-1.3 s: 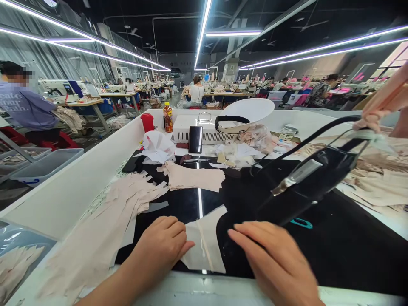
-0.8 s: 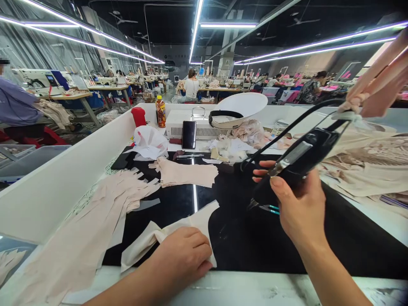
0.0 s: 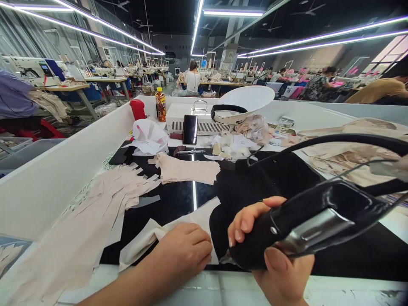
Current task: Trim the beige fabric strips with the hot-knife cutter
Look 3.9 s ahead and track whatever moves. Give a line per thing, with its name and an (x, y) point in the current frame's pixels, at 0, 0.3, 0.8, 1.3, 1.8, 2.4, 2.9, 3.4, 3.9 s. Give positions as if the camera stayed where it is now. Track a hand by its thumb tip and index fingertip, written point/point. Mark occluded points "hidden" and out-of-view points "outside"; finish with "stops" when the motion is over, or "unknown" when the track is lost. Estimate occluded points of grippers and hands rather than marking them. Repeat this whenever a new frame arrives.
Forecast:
black hot-knife cutter: (306, 225) (305, 226) (302, 225) (302, 220) (294, 223) (291, 223) (285, 223) (289, 217) (282, 178)
left hand: (215, 251)/(211, 258) (216, 251)/(212, 257) (211, 264)/(215, 257) (209, 264)/(215, 257) (209, 264)/(215, 257) (208, 265)/(215, 256) (208, 265)/(219, 256) (207, 267)/(216, 256) (206, 257)/(212, 249)
right hand: (270, 242)/(268, 206) (270, 244)/(268, 208) (264, 242)/(267, 207) (265, 237)/(268, 204) (255, 233)/(263, 207) (252, 231)/(262, 205) (252, 240)/(258, 205) (255, 231)/(263, 201) (256, 178)/(269, 169)

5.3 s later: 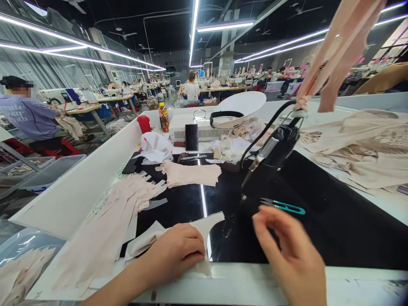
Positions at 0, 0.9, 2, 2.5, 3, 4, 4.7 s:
left hand: (204, 255)/(205, 262) (200, 241)/(201, 248) (201, 245)/(199, 245) (206, 245)/(196, 246) (200, 248)/(194, 250) (185, 251)/(193, 249) (188, 256)/(196, 246)
right hand: (253, 224)/(259, 213) (214, 251)/(206, 247) (206, 246)/(204, 246) unknown

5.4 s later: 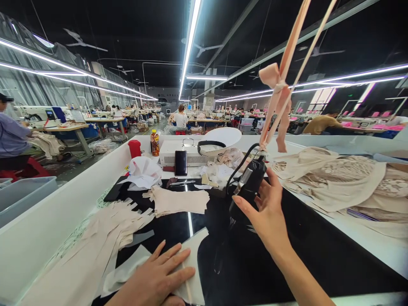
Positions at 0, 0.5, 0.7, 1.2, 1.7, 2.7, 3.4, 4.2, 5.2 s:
black hot-knife cutter: (247, 187) (244, 201) (244, 215) (241, 233) (238, 229) (241, 230) (240, 230) (238, 231) (255, 216)
pale beige fabric piece: (184, 263) (189, 260) (190, 257) (183, 250) (182, 248) (176, 248) (177, 248) (178, 247) (178, 271)
left hand: outside/(194, 274) (188, 291)/(198, 266) (187, 286)/(198, 263) (199, 297)/(202, 292) (205, 284)/(204, 292) (204, 283)/(202, 281) (204, 286)/(202, 284) (204, 285)/(204, 279) outside
right hand: (233, 194)/(264, 168) (225, 200)/(239, 188) (224, 217)/(238, 201) (225, 242)/(240, 205) (223, 238)/(241, 205) (225, 241)/(241, 206) (224, 239)/(242, 207) (220, 236)/(237, 207) (234, 220)/(249, 204)

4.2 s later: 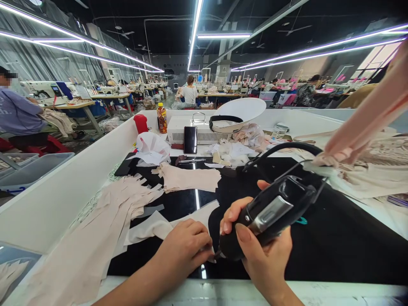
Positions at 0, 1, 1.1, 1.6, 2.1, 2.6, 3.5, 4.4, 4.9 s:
black hot-knife cutter: (266, 217) (287, 200) (289, 193) (276, 187) (277, 190) (279, 189) (274, 187) (280, 192) (275, 189)
pale beige fabric piece: (186, 220) (186, 242) (187, 241) (166, 241) stops
left hand: (211, 253)/(212, 249) (206, 279)/(211, 281) (207, 281)/(212, 281) (222, 226)/(222, 234) (222, 228)/(223, 234) (225, 229)/(226, 236) (225, 227)/(225, 236) (227, 229)/(227, 237) (222, 234)/(225, 239)
right hand: (236, 218)/(259, 187) (253, 202)/(275, 184) (255, 193)/(277, 188) (248, 186)/(267, 183) (248, 189)/(267, 187) (249, 191)/(269, 189) (247, 186)/(267, 179) (251, 192)/(269, 191) (246, 189)/(267, 178)

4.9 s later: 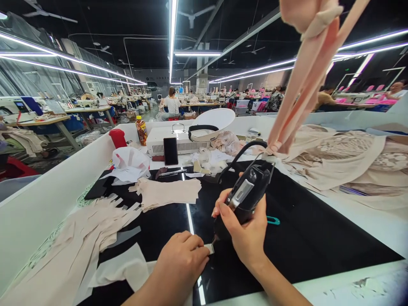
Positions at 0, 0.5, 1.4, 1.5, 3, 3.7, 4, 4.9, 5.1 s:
black hot-knife cutter: (242, 198) (245, 198) (232, 199) (230, 201) (247, 206) (258, 215) (266, 223) (273, 238) (274, 239)
pale beige fabric piece: (145, 271) (141, 271) (142, 271) (142, 271) (142, 272) (161, 248) (167, 240) (168, 244) (169, 244)
left hand: (205, 251)/(208, 256) (194, 258)/(200, 264) (190, 257)/(201, 261) (191, 258)/(202, 261) (185, 261)/(200, 265) (177, 263)/(193, 250) (179, 263)/(198, 254) (183, 269)/(199, 265) (200, 273)/(204, 263)
right hand: (218, 201)/(235, 187) (220, 202)/(237, 193) (208, 202)/(223, 197) (209, 201)/(222, 196) (223, 207)/(239, 204) (227, 216)/(244, 211) (230, 222)/(251, 211) (235, 232)/(259, 217) (235, 235)/(260, 216)

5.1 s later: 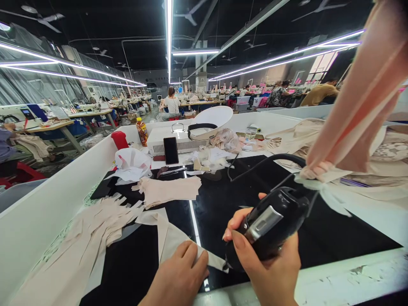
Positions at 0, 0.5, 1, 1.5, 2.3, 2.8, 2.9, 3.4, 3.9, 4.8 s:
black hot-knife cutter: (267, 227) (271, 229) (272, 230) (272, 232) (246, 210) (243, 206) (238, 207) (234, 206) (228, 202) (234, 214)
left hand: (202, 265)/(206, 256) (212, 285)/(210, 259) (215, 284)/(211, 261) (218, 285)/(211, 261) (217, 296)/(213, 266) (218, 297)/(213, 265) (218, 296)/(213, 266) (216, 293)/(214, 268) (217, 295)/(214, 269) (203, 288)/(201, 260)
right hand: (231, 225)/(254, 206) (233, 229)/(254, 224) (233, 230)/(255, 223) (232, 233)/(257, 220) (219, 212)/(234, 207) (216, 208)/(232, 205) (213, 209)/(229, 204) (210, 207)/(223, 201) (204, 204)/(220, 198) (208, 216)/(223, 209)

